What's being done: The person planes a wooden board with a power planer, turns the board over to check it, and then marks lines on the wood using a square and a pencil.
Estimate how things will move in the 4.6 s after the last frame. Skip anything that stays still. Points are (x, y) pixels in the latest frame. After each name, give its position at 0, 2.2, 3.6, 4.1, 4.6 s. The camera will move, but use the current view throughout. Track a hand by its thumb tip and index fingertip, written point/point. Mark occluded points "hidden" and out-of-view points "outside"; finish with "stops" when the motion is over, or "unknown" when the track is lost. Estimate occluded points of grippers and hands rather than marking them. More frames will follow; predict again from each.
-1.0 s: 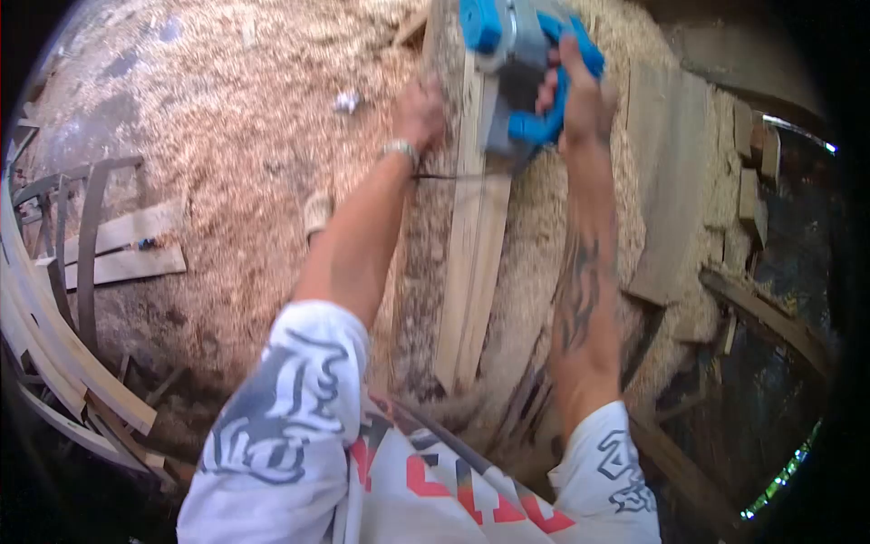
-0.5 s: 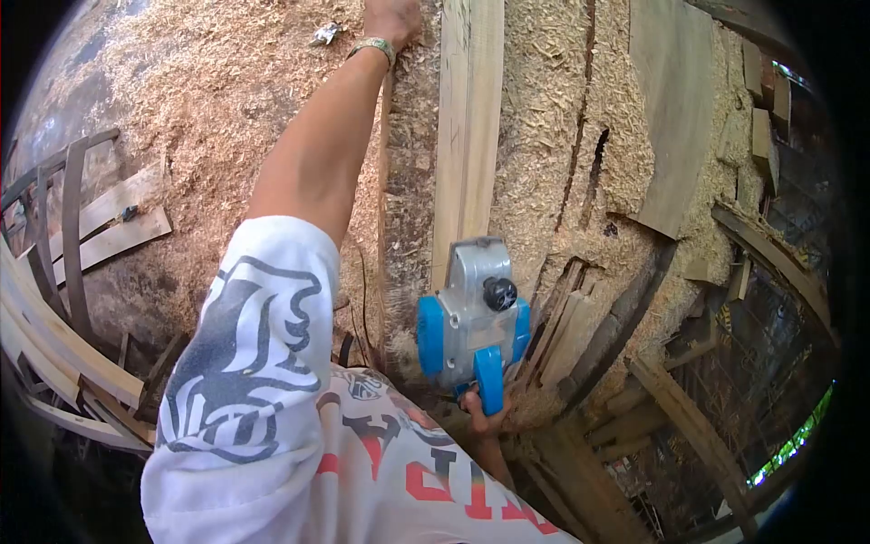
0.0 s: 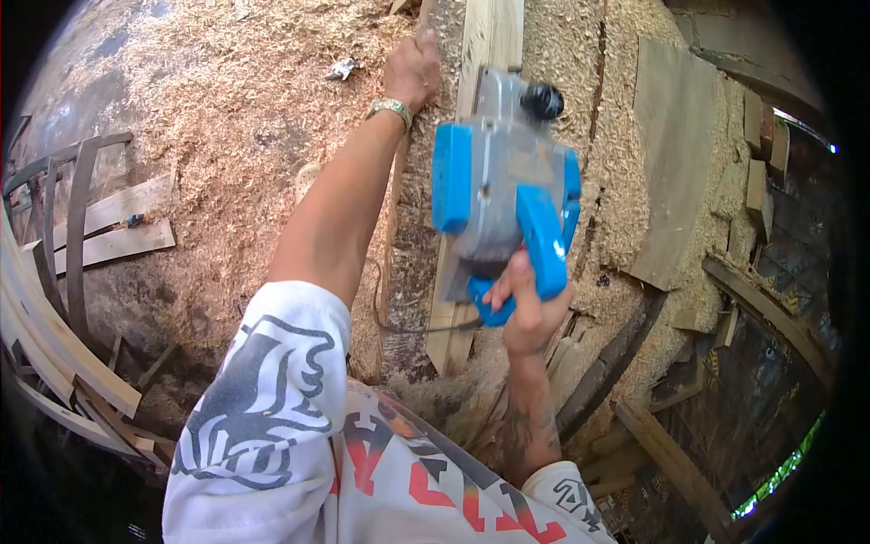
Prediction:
blue and silver power planer: (503, 184) (495, 241) hidden hidden (487, 211)
right hand: (520, 254)/(511, 263) (501, 314)/(496, 311) unknown

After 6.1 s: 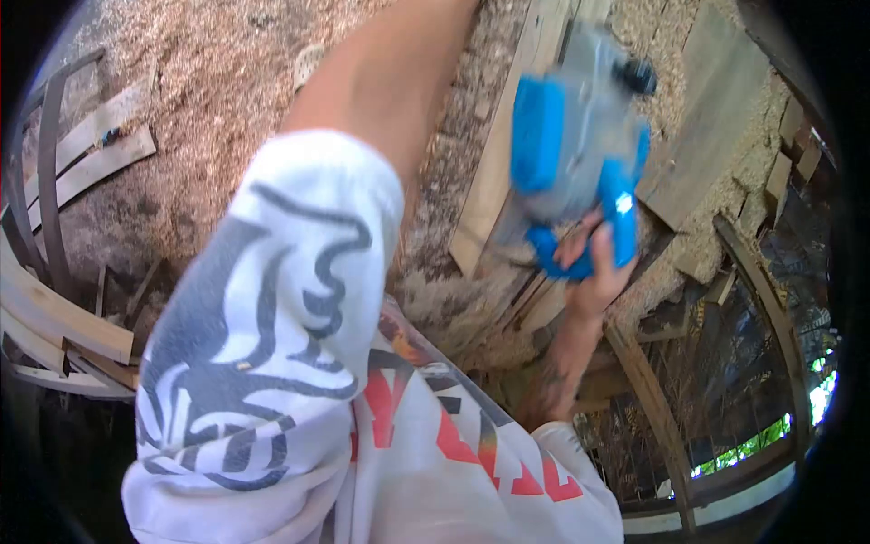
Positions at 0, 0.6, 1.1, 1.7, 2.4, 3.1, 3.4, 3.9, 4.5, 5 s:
blue and silver power planer: hidden hidden (525, 236) (522, 252) (567, 182) outside hidden hidden (528, 235) (668, 18)

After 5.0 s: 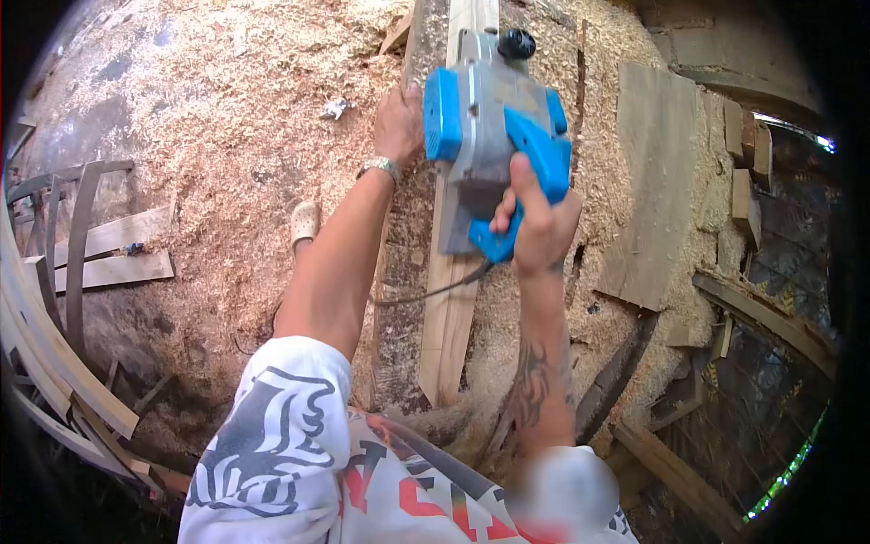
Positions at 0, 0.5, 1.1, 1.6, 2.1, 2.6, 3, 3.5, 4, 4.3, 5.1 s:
blue and silver power planer: (495, 129) outside (480, 358) (454, 513) (436, 497) (432, 485) (438, 494) (440, 494) (457, 467) (458, 442) (460, 416)
long pale wooden board: (453, 265) (453, 265) (453, 265) (500, 293) (514, 310) (528, 286) (527, 291) (500, 307) (467, 237) (444, 212) (476, 249)
left hand: (416, 87)/(407, 99) (416, 86)/(408, 98) (413, 99)/(400, 96) (494, 239)/(451, 178) (504, 239)/(490, 178) (508, 241)/(487, 176) (504, 243)/(478, 172) (496, 246)/(460, 167) (484, 157)/(459, 126) (469, 123)/(440, 99) (491, 144)/(466, 123)
right hand: (519, 155)/(510, 180) outside (484, 419)/(478, 427) (454, 532)/(444, 537) (439, 511)/(432, 515) (436, 495)/(436, 498) (441, 502)/(439, 501) (434, 509)/(432, 515) (449, 513)/(447, 501) (456, 487)/(456, 479) (454, 468)/(459, 460)

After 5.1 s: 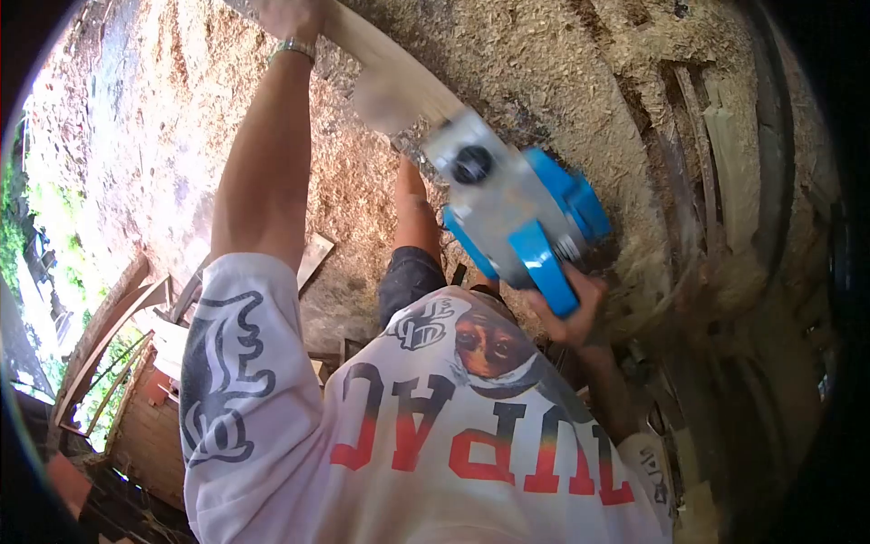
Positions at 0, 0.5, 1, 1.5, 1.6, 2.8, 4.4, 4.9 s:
blue and silver power planer: (511, 214) (479, 175) (370, 70) outside outside outside hidden hidden
long pale wooden board: (360, 41) (364, 37) outside outside outside outside hidden hidden
right hand: (530, 293)/(544, 279) (505, 262)/(519, 252) (387, 149)/(410, 138) (246, 31)/(277, 25) (227, 22)/(256, 15) unknown

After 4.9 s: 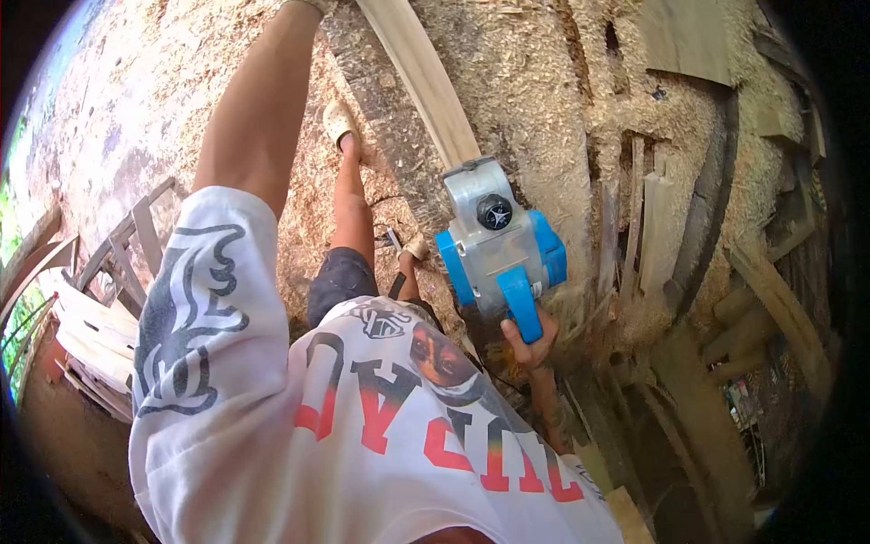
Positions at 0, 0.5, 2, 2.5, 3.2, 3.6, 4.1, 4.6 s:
blue and silver power planer: hidden (460, 140) outside (506, 267) (528, 360) (518, 323) (500, 249) (468, 158)
long pale wooden board: hidden (389, 11) outside outside (445, 32) (409, 32) (398, 35) (394, 24)

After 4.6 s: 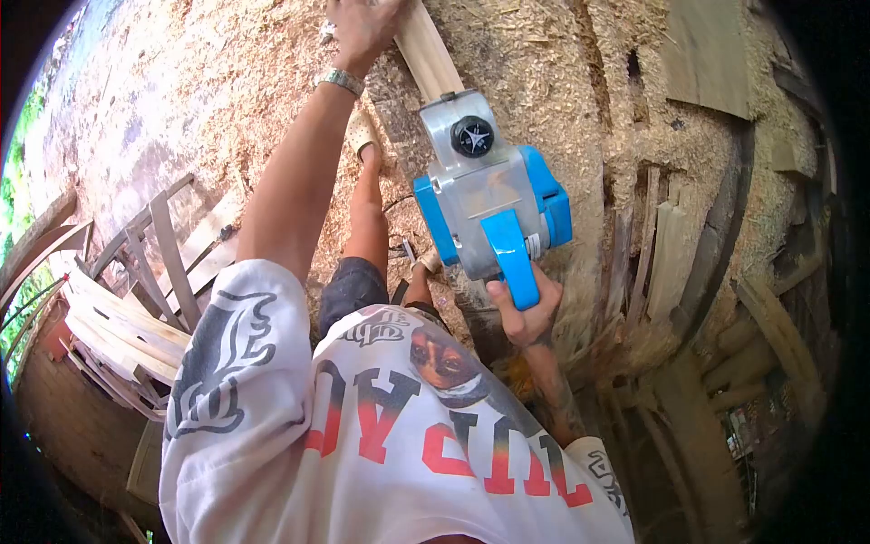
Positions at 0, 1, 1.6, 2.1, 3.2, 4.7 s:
blue and silver power planer: (488, 193) outside hidden (539, 250) (633, 265) (681, 379)
long pale wooden board: (421, 48) outside outside outside (422, 55) (567, 135)
left hand: outside outside (247, 167)/(261, 175) (246, 56)/(242, 46) (434, 157)/(469, 91) (366, 413)/(462, 307)
right hand: (491, 283)/(504, 278) outside unknown

